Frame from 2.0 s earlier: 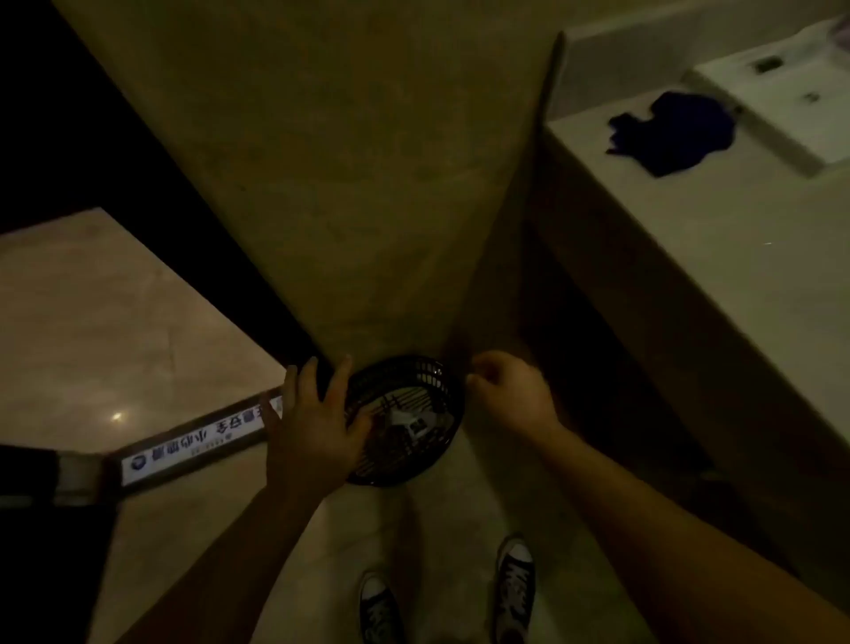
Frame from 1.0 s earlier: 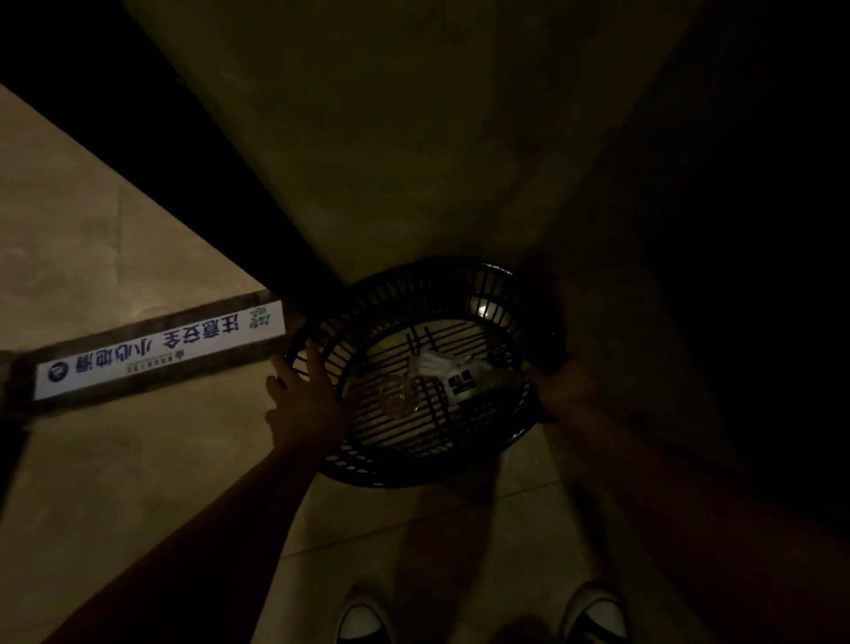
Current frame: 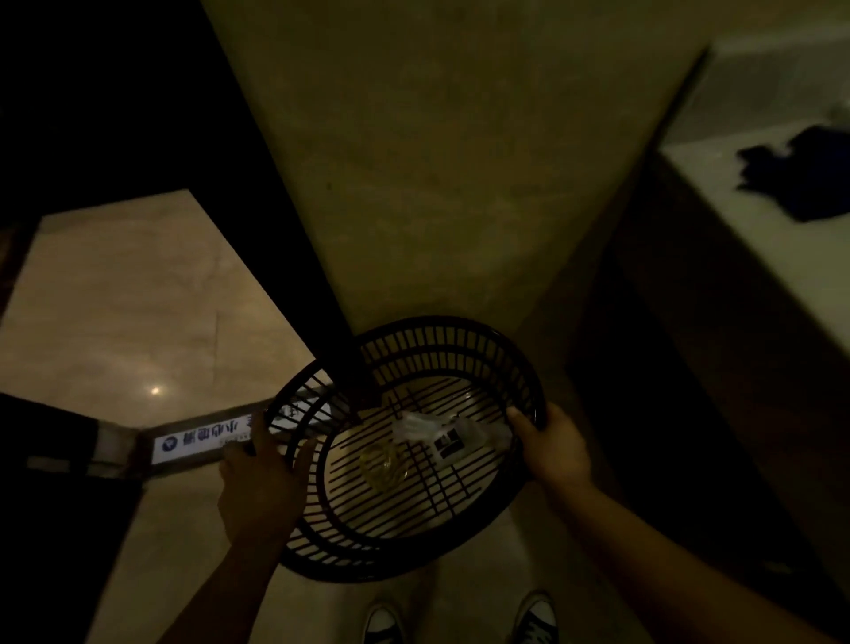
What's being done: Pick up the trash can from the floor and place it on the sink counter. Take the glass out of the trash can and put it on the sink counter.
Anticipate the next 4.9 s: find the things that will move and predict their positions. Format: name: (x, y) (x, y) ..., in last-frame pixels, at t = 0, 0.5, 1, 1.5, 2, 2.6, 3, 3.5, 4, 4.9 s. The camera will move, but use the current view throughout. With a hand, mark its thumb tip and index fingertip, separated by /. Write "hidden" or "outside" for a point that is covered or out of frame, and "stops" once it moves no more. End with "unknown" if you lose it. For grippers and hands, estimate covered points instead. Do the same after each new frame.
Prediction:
dark slatted plastic basket: (404, 449) (412, 423) (642, 316) hidden outside outside outside outside outside outside
yellow glass tumbler: (382, 465) (375, 467) (479, 423) outside outside outside outside outside outside hidden
long white toiletry packet with dark logo: (449, 438) (491, 417) (687, 362) outside outside outside outside stops
left hand: (313, 443)/(258, 412) (239, 388)/(145, 340) (202, 100)/outside outside outside outside outside outside outside outside
right hand: (510, 405)/(523, 409) (620, 336)/(620, 331) outside unknown

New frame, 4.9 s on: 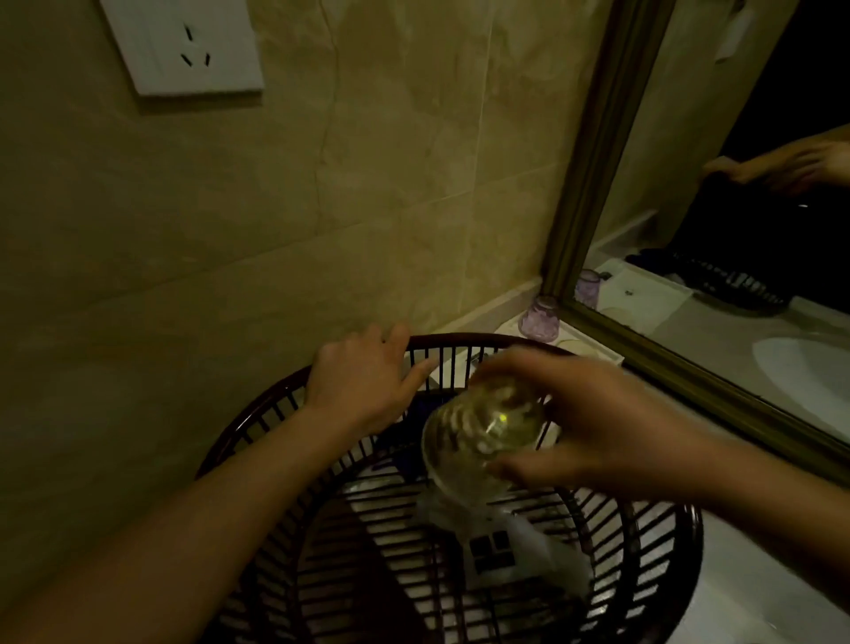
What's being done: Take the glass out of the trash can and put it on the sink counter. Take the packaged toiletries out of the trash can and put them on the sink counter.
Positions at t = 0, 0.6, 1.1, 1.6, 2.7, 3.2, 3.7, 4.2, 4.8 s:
dark slatted plastic basket: (445, 511) (439, 485) (441, 462) (444, 461) (437, 462) (454, 505) (453, 520) stops
yellow glass tumbler: (481, 436) (586, 327) (581, 342) stops
long white toiletry packet with dark logo: (498, 547) (498, 547) (498, 547) (498, 547) (498, 547) (498, 547) (498, 547) (482, 547) (501, 530)
right hand: (496, 471)/(468, 372) (572, 321)/(591, 291) (573, 335)/(585, 316) (570, 333)/(598, 322) (576, 338)/(584, 310) (534, 263)/(530, 253) (454, 523)/(447, 497) (450, 538)/(430, 499) (475, 514)/(467, 498)

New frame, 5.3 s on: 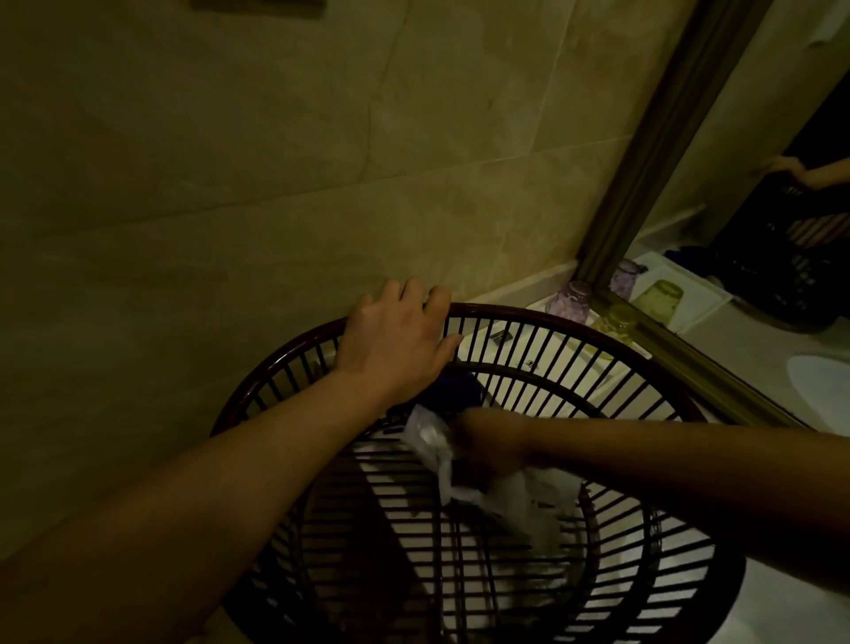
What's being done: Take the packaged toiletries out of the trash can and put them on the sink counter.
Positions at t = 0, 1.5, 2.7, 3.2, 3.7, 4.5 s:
dark slatted plastic basket: (471, 491) (463, 490) (459, 478) (467, 465) (462, 479) (457, 493)
long white toiletry packet with dark logo: (485, 481) (515, 454) (606, 270) (566, 317) (531, 359) (531, 359)
right hand: (459, 470)/(460, 459) (490, 474)/(468, 429) (623, 248)/(617, 246) unknown

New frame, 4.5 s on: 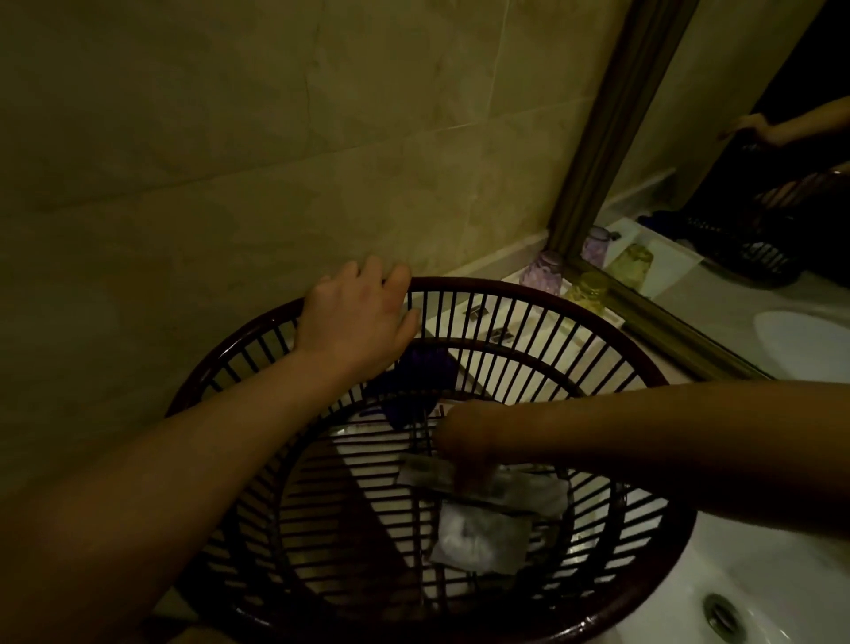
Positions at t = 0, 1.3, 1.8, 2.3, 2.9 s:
dark slatted plastic basket: (428, 467) (421, 460) (429, 438) (426, 448) (423, 466)
long white toiletry packet: (483, 486) (612, 168) (562, 273) (531, 338) hidden
right hand: (456, 483)/(453, 457) (608, 163)/(614, 162) unknown

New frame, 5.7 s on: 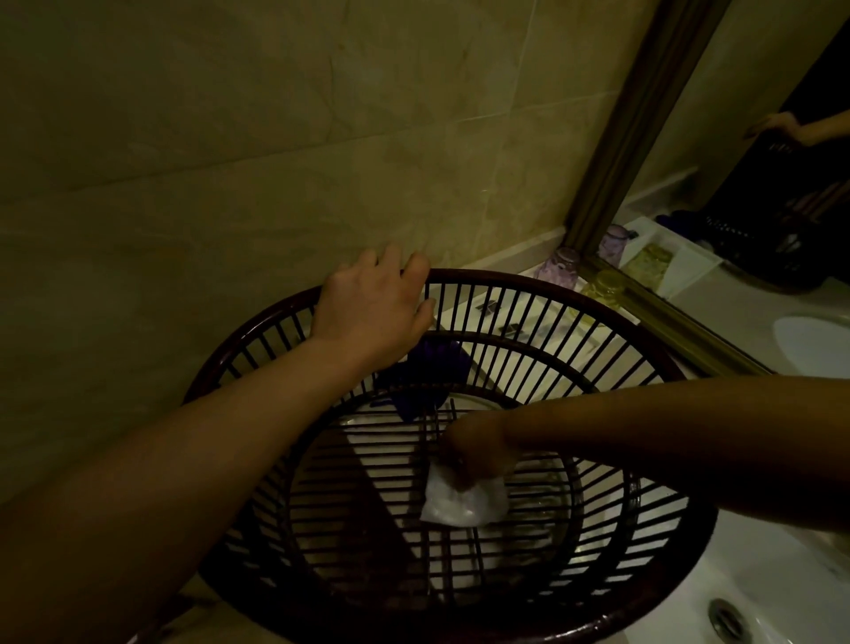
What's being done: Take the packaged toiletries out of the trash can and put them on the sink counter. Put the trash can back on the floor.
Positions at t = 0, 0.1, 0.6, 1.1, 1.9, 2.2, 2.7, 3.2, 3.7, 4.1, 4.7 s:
dark slatted plastic basket: (445, 462) (447, 461) (444, 448) (431, 423) (447, 401) (444, 403) (444, 406) (444, 405) (442, 407) (434, 425) (436, 470)
square white toiletry packet: (465, 495) (454, 484) (522, 328) (618, 233) (585, 340) hidden hidden hidden hidden hidden hidden
left hand: (430, 295)/(407, 267) (429, 296)/(406, 267) (425, 300)/(402, 277) (423, 298)/(398, 281) (429, 300)/(399, 275) (429, 298)/(399, 275) (426, 300)/(396, 275) (427, 300)/(399, 272) (430, 300)/(399, 276) (423, 301)/(396, 283) (407, 314)/(385, 268)
right hand: (456, 485)/(448, 470) (444, 472)/(440, 460) (511, 324)/(532, 315) (604, 227)/(621, 234) (579, 335)/(591, 343) (560, 346)/(573, 353) (574, 341)/(574, 343) (568, 333)/(576, 334) (571, 334)/(579, 326) (605, 233)/(584, 252) (553, 324)/(540, 310)

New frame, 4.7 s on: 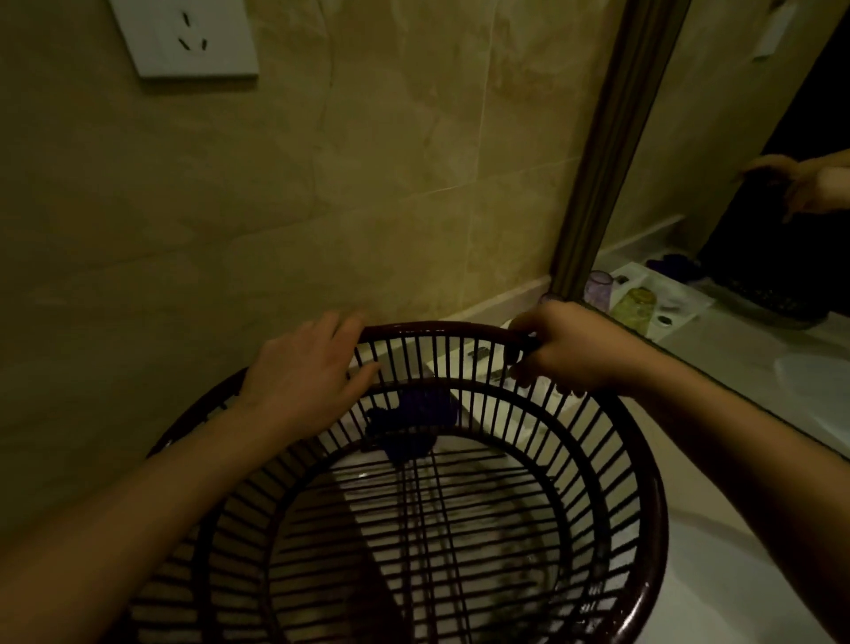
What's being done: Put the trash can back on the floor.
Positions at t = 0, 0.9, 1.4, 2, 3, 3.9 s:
dark slatted plastic basket: (398, 505) outside outside outside outside outside
left hand: (377, 359)/(361, 319) outside outside outside outside outside
right hand: (512, 365)/(501, 352) (230, 545)/(210, 541) outside/(235, 633) outside/(288, 621) (337, 630)/(347, 608) outside/(323, 632)

